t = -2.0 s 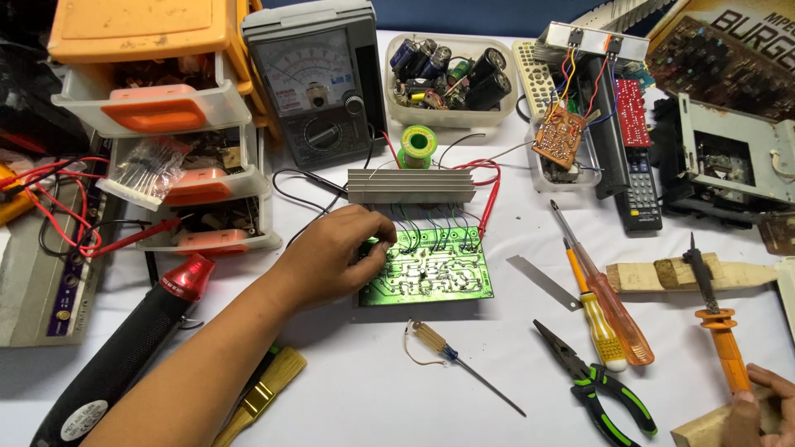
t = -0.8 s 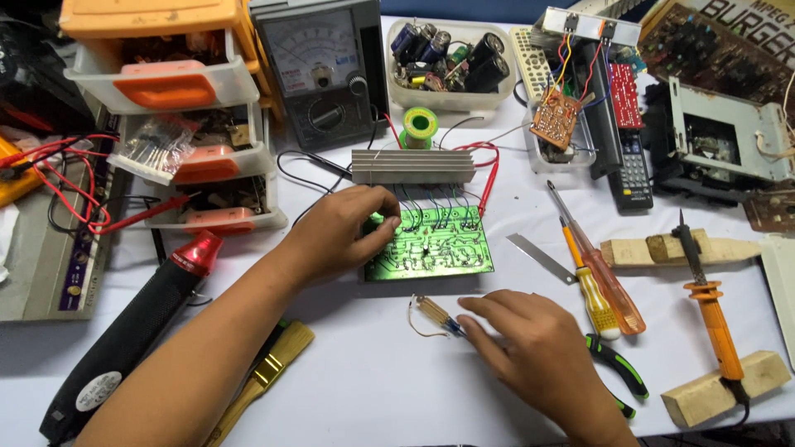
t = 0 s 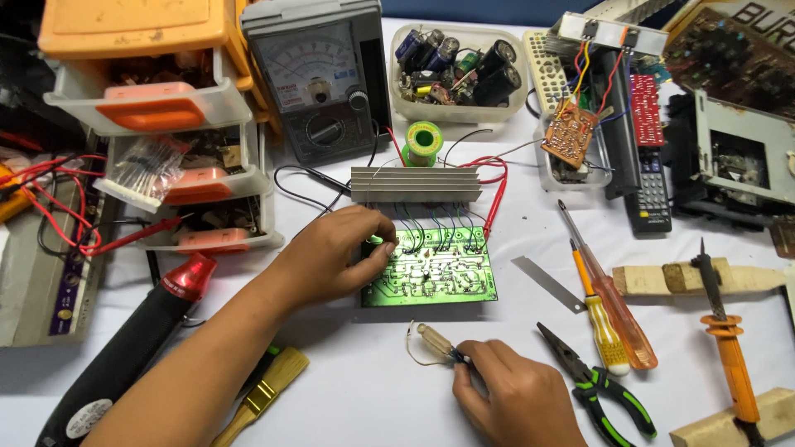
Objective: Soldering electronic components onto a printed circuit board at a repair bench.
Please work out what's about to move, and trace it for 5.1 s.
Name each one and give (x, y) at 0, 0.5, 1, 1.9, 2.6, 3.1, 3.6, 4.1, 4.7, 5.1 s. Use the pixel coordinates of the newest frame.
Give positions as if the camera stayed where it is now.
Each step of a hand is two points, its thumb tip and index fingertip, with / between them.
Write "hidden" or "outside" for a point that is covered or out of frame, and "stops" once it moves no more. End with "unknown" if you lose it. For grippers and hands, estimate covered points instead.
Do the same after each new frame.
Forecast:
small screwdriver with clear yellowish handle: (451, 351) (574, 333) (526, 320) (516, 307) (512, 303) (518, 303) (519, 314) (530, 329) (423, 371) (423, 378)
thin solder wire: (380, 175) (374, 167) (371, 176) (377, 181) (379, 182) (380, 184) (380, 183) (381, 182) (368, 184) (370, 188)
left hand: (389, 249)/(390, 242) (387, 247)/(387, 244) (389, 261)/(392, 258) (389, 268)/(390, 265) (390, 269)/(391, 265) (389, 271)/(391, 268) (391, 270)/(394, 268) (391, 270)/(393, 268) (388, 248)/(389, 243) (388, 250)/(389, 246)
right hand: (465, 364)/(462, 350) (549, 334)/(527, 308) (482, 308)/(468, 298) (478, 301)/(467, 300) (473, 300)/(465, 298) (478, 301)/(467, 301) (480, 307)/(474, 298) (488, 317)/(488, 304) (449, 370)/(429, 338) (416, 406)/(417, 355)

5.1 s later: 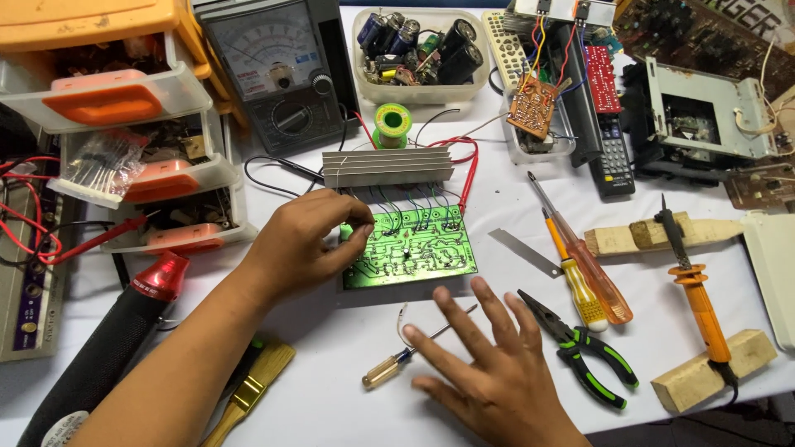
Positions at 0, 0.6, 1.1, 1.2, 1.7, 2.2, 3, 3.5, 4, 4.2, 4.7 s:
left hand: (367, 229)/(367, 226) (369, 233)/(369, 229) (370, 231)/(370, 227) (370, 231)/(370, 225) (375, 235)/(375, 221) (430, 417)/(425, 393) (453, 438)/(455, 418) (446, 436)/(431, 419) (368, 277)/(344, 268) (352, 234)/(303, 252) (382, 235)/(390, 223)
right hand: (409, 379)/(405, 329) (381, 435)/(372, 365) (430, 428)/(426, 402) (461, 419)/(445, 393) (388, 420)/(369, 387) outside/(368, 402) (414, 442)/(405, 410) (421, 436)/(411, 414) (457, 417)/(454, 377) (493, 377)/(495, 344) (486, 338)/(506, 347)

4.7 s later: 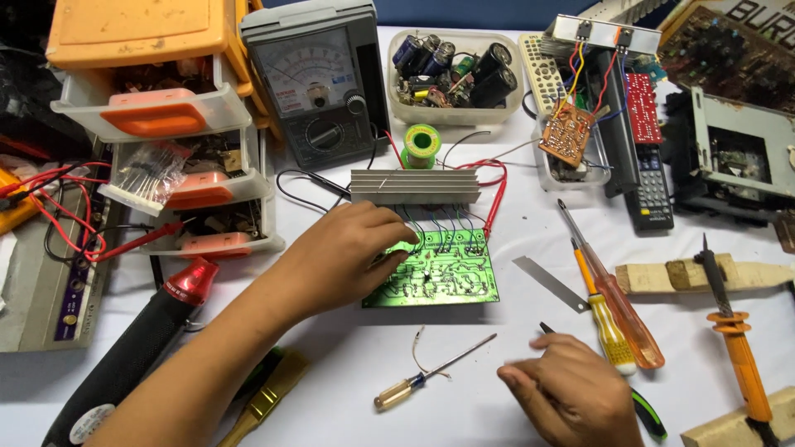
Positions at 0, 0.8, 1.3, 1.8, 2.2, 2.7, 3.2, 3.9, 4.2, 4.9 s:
orange soldering iron: (735, 340) (735, 340) (735, 340) (735, 340) (735, 340) (766, 351) outside (677, 267) (629, 254) (615, 247)
left hand: (405, 255)/(413, 243) (398, 261)/(397, 255) (388, 235)/(386, 233) (385, 228)/(386, 222) (385, 234)/(386, 225) (385, 235)/(386, 228) (388, 235)/(386, 228) (385, 236)/(385, 233) (382, 242)/(387, 234) (396, 242)/(398, 241)
right hand: (504, 371)/(525, 383) (584, 328)/(591, 303) (711, 329)/(719, 309) outside outside (759, 383)/(777, 373) outside (656, 337)/(681, 291) (669, 306)/(674, 253) (628, 259)/(639, 243)

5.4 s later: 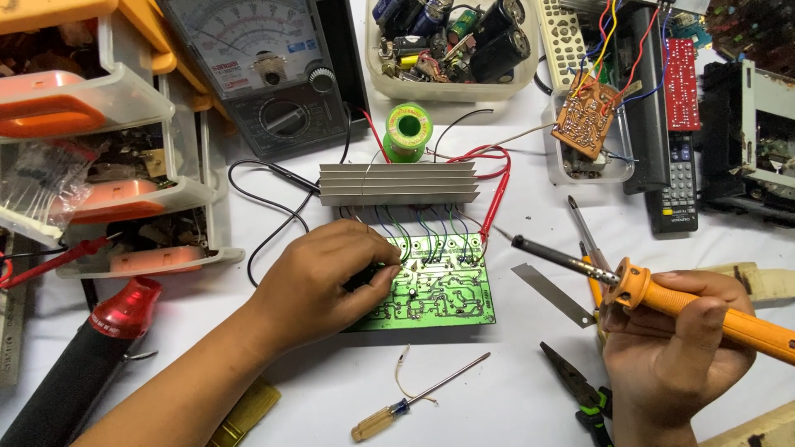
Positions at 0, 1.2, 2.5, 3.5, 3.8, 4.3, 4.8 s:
orange soldering iron: (656, 297) (641, 301) (591, 306) (579, 297) stops
left hand: (394, 267)/(394, 266) (406, 258)/(402, 255) (414, 267)/(406, 271) (416, 266)/(409, 270) (418, 266)/(413, 268) stops
right hand: (711, 298)/(667, 289) (686, 282)/(641, 290) (598, 288)/(592, 301) (591, 281)/(587, 294) (590, 282)/(586, 292) (593, 284)/(579, 287) (594, 287)/(580, 287)

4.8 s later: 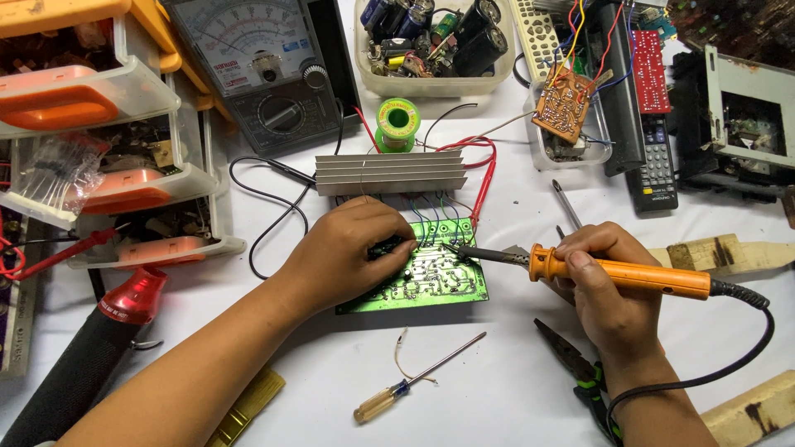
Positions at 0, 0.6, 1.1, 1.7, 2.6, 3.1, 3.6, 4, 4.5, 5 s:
left hand: (412, 244)/(409, 244) (415, 243)/(413, 241) (414, 245)/(410, 246) (412, 239)/(408, 238) (383, 215)/(385, 216) (398, 230)/(406, 215) (401, 244)/(402, 241) stops

